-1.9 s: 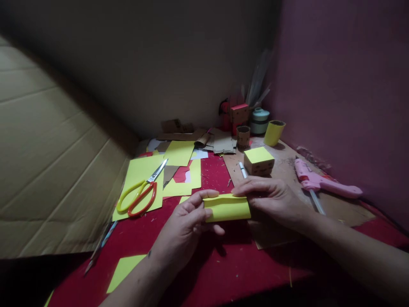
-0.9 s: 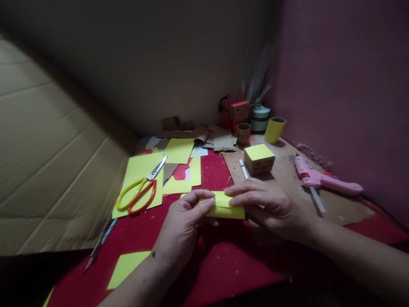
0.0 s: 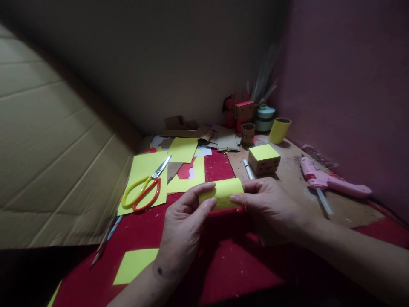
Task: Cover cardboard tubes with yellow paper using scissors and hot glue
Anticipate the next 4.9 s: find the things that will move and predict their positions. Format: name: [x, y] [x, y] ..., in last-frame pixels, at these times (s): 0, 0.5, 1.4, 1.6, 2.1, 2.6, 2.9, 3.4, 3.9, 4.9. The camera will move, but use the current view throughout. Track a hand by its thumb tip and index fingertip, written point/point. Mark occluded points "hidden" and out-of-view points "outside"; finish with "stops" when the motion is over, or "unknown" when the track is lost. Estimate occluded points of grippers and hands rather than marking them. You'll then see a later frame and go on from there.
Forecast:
yellow-covered cardboard tube: [221, 194] [211, 189] [220, 184] [218, 184] [218, 183] [220, 183] [222, 181] [217, 192] [220, 187] [219, 187]
left hand: [218, 198]/[213, 185] [220, 191]/[206, 172] [218, 188]/[207, 170] [216, 188]/[205, 169] [215, 193]/[206, 169] [217, 193]/[206, 169] [211, 186]/[205, 167] [224, 195]/[209, 174] [211, 191]/[204, 172] [217, 191]/[204, 172]
right hand: [229, 201]/[220, 191] [221, 195]/[212, 190] [225, 192]/[216, 180] [226, 190]/[216, 183] [235, 190]/[230, 199] [233, 188]/[227, 193] [232, 180]/[224, 178] [225, 195]/[216, 185] [229, 187]/[220, 181] [226, 189]/[216, 184]

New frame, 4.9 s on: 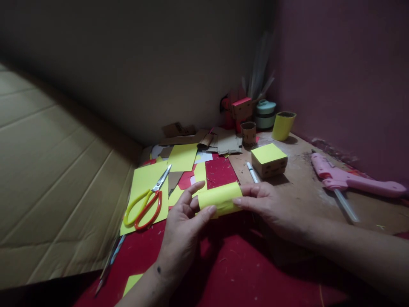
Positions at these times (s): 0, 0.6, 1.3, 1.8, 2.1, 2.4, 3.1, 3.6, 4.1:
yellow-covered cardboard tube: [220, 200] [217, 204] [226, 194] [212, 192] [216, 193] [214, 203] [224, 193] [220, 202] [239, 216]
left hand: [219, 206]/[204, 183] [217, 206]/[206, 185] [215, 202]/[206, 180] [204, 195]/[195, 178] [215, 204]/[200, 179] [220, 206]/[202, 182] [203, 206]/[198, 182] [212, 212]/[212, 195] [226, 237]/[225, 193]
right hand: [229, 203]/[217, 197] [228, 211]/[215, 199] [233, 197]/[223, 188] [236, 199]/[226, 184] [232, 197]/[232, 200] [236, 214]/[229, 208] [238, 193]/[233, 190] [239, 201]/[225, 174] [244, 204]/[227, 190]

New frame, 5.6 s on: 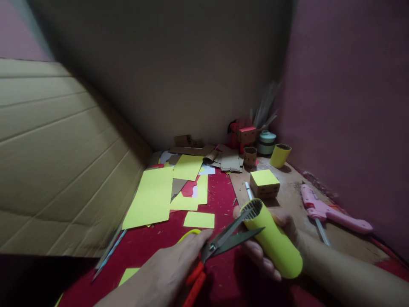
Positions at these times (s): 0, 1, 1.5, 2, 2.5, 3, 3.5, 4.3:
yellow-covered cardboard tube: [272, 239] [273, 245] [256, 219] [239, 225] [229, 219] [223, 203] [227, 220] [243, 187]
red and yellow scissors: [204, 254] [213, 259] [186, 207] [207, 205] [203, 209] [189, 196] [195, 198] [203, 205]
left hand: [206, 277]/[218, 253] [214, 282]/[228, 249] [204, 214]/[202, 196] [225, 209]/[223, 196] [215, 211]/[220, 199] [203, 194]/[202, 182] [214, 213]/[212, 184] [208, 214]/[213, 187]
right hand: [273, 214]/[242, 228] [274, 220]/[244, 238] [251, 193]/[226, 201] [234, 198]/[218, 211] [238, 212]/[223, 204] [239, 206]/[237, 194] [238, 208]/[226, 210] [250, 192]/[244, 181]

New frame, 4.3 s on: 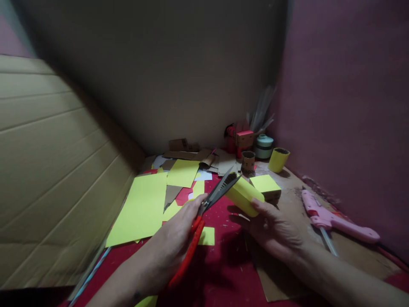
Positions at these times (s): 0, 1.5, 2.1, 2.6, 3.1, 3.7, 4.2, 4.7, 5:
yellow-covered cardboard tube: [244, 195] [243, 196] [242, 197] [241, 198] [242, 197] [240, 198] [230, 216] [224, 228] [215, 214]
red and yellow scissors: [200, 217] [202, 220] [204, 223] [203, 225] [205, 224] [190, 208] [188, 213] [193, 211] [189, 212]
left hand: [206, 228]/[212, 196] [201, 229]/[214, 204] [198, 237]/[210, 208] [195, 238]/[209, 217] [198, 239]/[209, 212] [196, 214]/[201, 211] [207, 213]/[206, 199] [210, 222]/[204, 200] [207, 213]/[203, 201]
right hand: [252, 201]/[245, 188] [250, 204]/[244, 191] [250, 204]/[244, 191] [250, 206]/[244, 193] [250, 204]/[244, 192] [251, 204]/[241, 195] [246, 219]/[239, 210] [243, 239]/[227, 222] [246, 229]/[240, 210]

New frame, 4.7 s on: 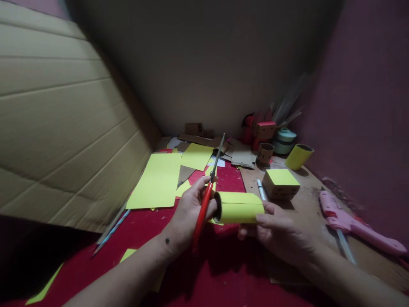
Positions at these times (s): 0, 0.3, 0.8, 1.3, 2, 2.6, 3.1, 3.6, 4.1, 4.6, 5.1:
yellow-covered cardboard tube: [239, 208] [229, 196] [231, 202] [234, 204] [290, 166] [273, 160] [276, 161] stops
red and yellow scissors: [209, 189] [205, 189] [221, 202] [225, 201] [212, 194] [202, 190] [191, 172] [190, 185] [161, 173] [196, 176] [195, 177]
left hand: [225, 201]/[220, 181] [222, 193]/[216, 182] [229, 213]/[225, 218] [235, 211]/[231, 213] [226, 193]/[213, 179] [223, 192]/[213, 180] [199, 179]/[194, 163] [187, 191]/[192, 179] [164, 179]/[164, 169] [204, 181]/[200, 174] [154, 186]/[162, 177]
right hand: [257, 221]/[242, 204] [262, 213]/[257, 195] [250, 224]/[252, 182] [255, 216]/[250, 181] [285, 163]/[288, 136] [264, 160]/[270, 149] [282, 141]/[287, 150] [267, 142]/[273, 150] [259, 141]/[261, 143] [253, 145]/[259, 144] unknown

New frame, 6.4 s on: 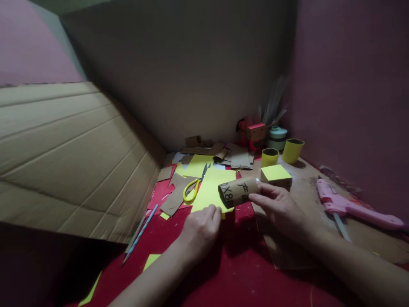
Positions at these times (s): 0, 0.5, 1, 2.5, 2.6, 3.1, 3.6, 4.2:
brown printed cardboard tube: [239, 192] [227, 203] [228, 196] [225, 227] [228, 223] [241, 190] [238, 190] [226, 201]
large yellow paper sheet: [213, 190] [220, 190] [225, 187] [205, 212] [206, 211] [154, 154] [219, 199] [218, 200]
left hand: [215, 214]/[215, 221] [226, 215]/[224, 223] [214, 211]/[215, 198] [193, 192]/[193, 186] [191, 191]/[192, 187] [153, 168]/[153, 172] [204, 211]/[217, 194] [202, 211]/[213, 191]
right hand: [248, 198]/[242, 190] [237, 207]/[236, 211] [238, 207]/[236, 204] [241, 231]/[242, 237] [243, 230]/[248, 233] [261, 196]/[253, 183] [255, 194]/[249, 184] [242, 207]/[239, 201]

